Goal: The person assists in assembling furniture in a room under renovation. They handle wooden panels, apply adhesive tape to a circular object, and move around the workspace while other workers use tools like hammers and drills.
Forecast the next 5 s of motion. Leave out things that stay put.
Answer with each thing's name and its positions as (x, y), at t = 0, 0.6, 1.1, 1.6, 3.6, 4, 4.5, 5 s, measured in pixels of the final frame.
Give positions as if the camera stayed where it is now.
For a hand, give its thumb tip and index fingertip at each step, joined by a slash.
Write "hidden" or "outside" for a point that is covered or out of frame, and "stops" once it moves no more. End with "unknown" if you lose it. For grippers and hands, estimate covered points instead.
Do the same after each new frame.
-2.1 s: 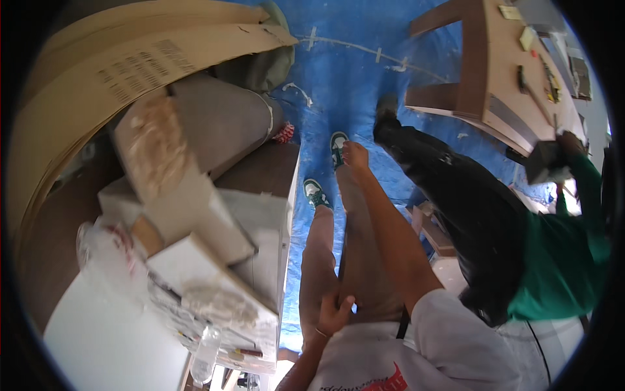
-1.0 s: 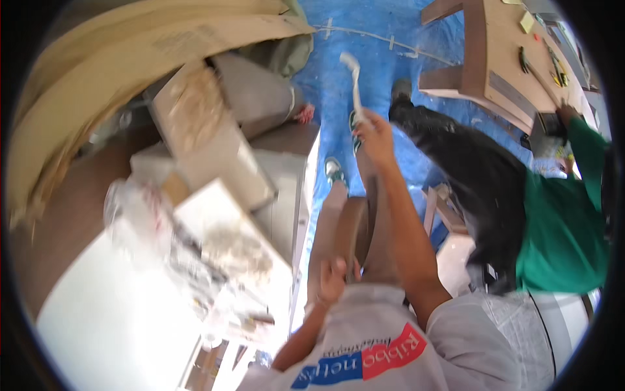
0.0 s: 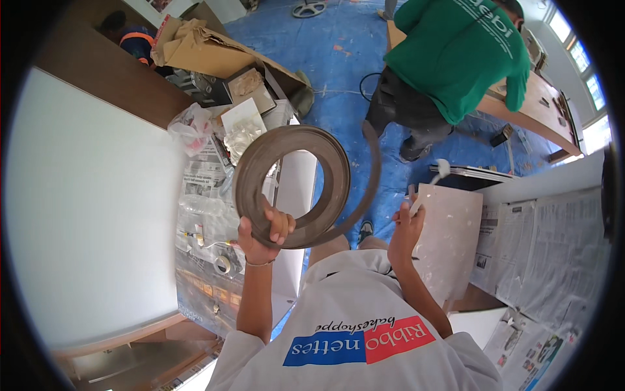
brown edge banding roll: (293, 186) (298, 333) (366, 383) outside (387, 365) (396, 367) (388, 366) outside
strip of masking tape: (430, 186) hidden hidden outside (378, 382) (384, 384) (374, 377) (378, 389)
left hand: (239, 215)/(269, 214) (253, 356)/(272, 354) (327, 385)/(346, 359) outside (384, 366)/(370, 364) (387, 371)/(372, 366) (377, 365)/(373, 363) outside
right hand: (402, 200)/(403, 195) (358, 325)/(347, 308) outside/(400, 388) outside (376, 386)/(368, 382) outside/(390, 382) (392, 384)/(387, 375) (381, 378)/(386, 371)

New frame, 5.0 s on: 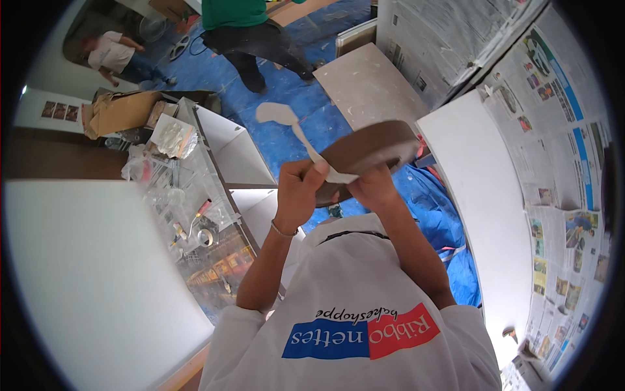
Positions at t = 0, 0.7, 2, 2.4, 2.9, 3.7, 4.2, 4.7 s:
brown edge banding roll: (363, 159) (370, 154) (372, 202) (371, 202) (387, 192) (405, 133) (380, 140) (322, 124)
strip of masking tape: (311, 152) (338, 153) (401, 193) (410, 214) (411, 199) (421, 146) (386, 154) (317, 141)
left hand: (322, 157)/(336, 177) (365, 169)/(361, 171) (409, 224)/(394, 210) (410, 229)/(393, 212) (407, 213)/(394, 194) (413, 158)/(400, 145) (395, 166)/(377, 155) (321, 145)/(317, 139)
right hand: (338, 168)/(335, 155) (376, 183)/(373, 178) (399, 189)/(397, 182) (397, 204)/(393, 204) (428, 220)/(408, 200) (428, 133)/(411, 149) (399, 144)/(381, 149) (322, 138)/(316, 143)

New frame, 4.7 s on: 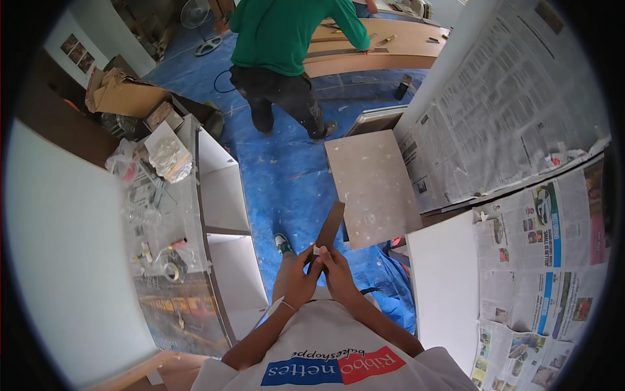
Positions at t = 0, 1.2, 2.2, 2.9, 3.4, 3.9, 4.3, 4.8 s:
brown edge banding roll: (327, 235) (208, 147) (179, 73) (188, 74) (207, 76) (206, 79) (202, 65) (205, 40)
strip of masking tape: (317, 250) (187, 137) hidden hidden hidden hidden hidden (197, 32)
left hand: (321, 259)/(317, 247) (195, 137)/(189, 137) (162, 123)/(151, 128) (168, 121)/(165, 126) (181, 132)/(186, 137) (175, 120)/(179, 126) (168, 87)/(168, 92) (179, 74)/(180, 79)
right hand: (324, 250)/(315, 248) (186, 131)/(189, 140) (167, 67)/(170, 71) (177, 63)/(179, 70) (196, 61)/(197, 67) (196, 62)/(197, 68) (191, 51)/(192, 57) (196, 30)/(197, 35)

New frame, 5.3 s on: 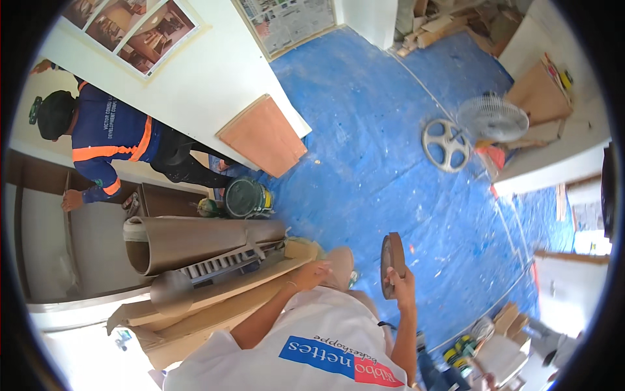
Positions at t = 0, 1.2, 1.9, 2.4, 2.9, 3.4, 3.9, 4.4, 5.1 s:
brown edge banding roll: (393, 264) outside outside (269, 25) (279, 76) (264, 78) hidden hidden hidden
white drawer: hidden (272, 61) (273, 79) (281, 78) (285, 70) (273, 69) (274, 78) hidden hidden
left hand: (328, 274)/(329, 265) (260, 61)/(261, 66) (273, 88)/(267, 88) (299, 70)/(291, 70) (307, 58)/(301, 60) (280, 70)/(278, 71) (300, 79)/(296, 87) (414, 84)/(417, 85) (451, 162)/(449, 159)
right hand: (389, 270)/(389, 272) outside outside (271, 9)/(271, 12) (292, 55)/(286, 60) (291, 36)/(283, 39) (291, 52)/(287, 53) (327, 123)/(325, 122) (356, 187)/(351, 186)

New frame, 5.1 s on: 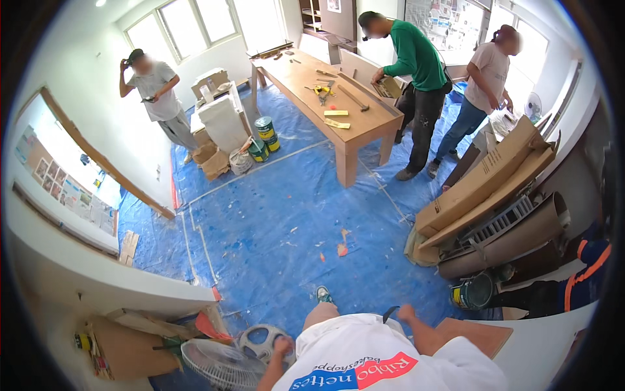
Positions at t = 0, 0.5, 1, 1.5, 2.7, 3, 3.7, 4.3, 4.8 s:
left hand: (292, 336)/(293, 339) (273, 266)/(272, 265) (278, 301)/(276, 304) (262, 236)/(267, 244) (236, 159)/(237, 163) (247, 172)/(246, 178) (264, 104)/(264, 109) (289, 72)/(286, 74) (297, 69)/(293, 70)
right hand: (397, 313)/(401, 313) (371, 309)/(372, 314) (360, 234)/(361, 238) (355, 208)/(355, 210) (305, 142)/(305, 144) (306, 122)/(306, 125) (318, 111)/(318, 113) (301, 107)/(298, 108) (284, 99)/(282, 101)

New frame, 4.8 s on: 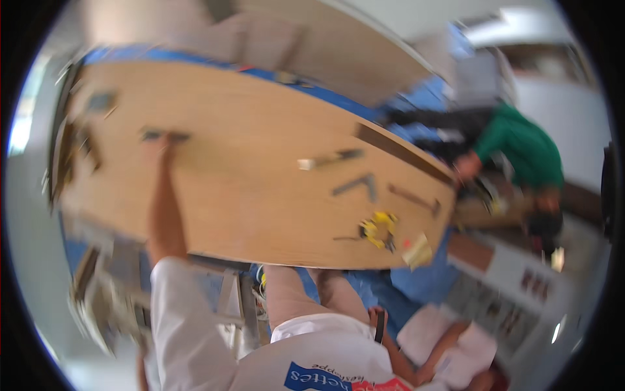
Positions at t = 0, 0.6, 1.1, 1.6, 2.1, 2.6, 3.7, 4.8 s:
pair of flat metal files: (164, 136) (234, 222) (281, 272) (391, 267) (425, 260) (470, 262) hidden (502, 251)
left hand: (166, 133)/(154, 141) (232, 219)/(228, 219) (275, 270)/(269, 265) (379, 268)/(379, 261) (418, 260)/(419, 252) (466, 261)/(466, 257) (433, 269)/(427, 268) (499, 249)/(498, 249)
right hand: (372, 305)/(372, 308) (363, 297)/(361, 296) (375, 278)/(373, 277) (402, 276)/(398, 277) (459, 291)/(456, 288) (477, 281)/(476, 279) (426, 301)/(424, 303) (502, 258)/(502, 249)

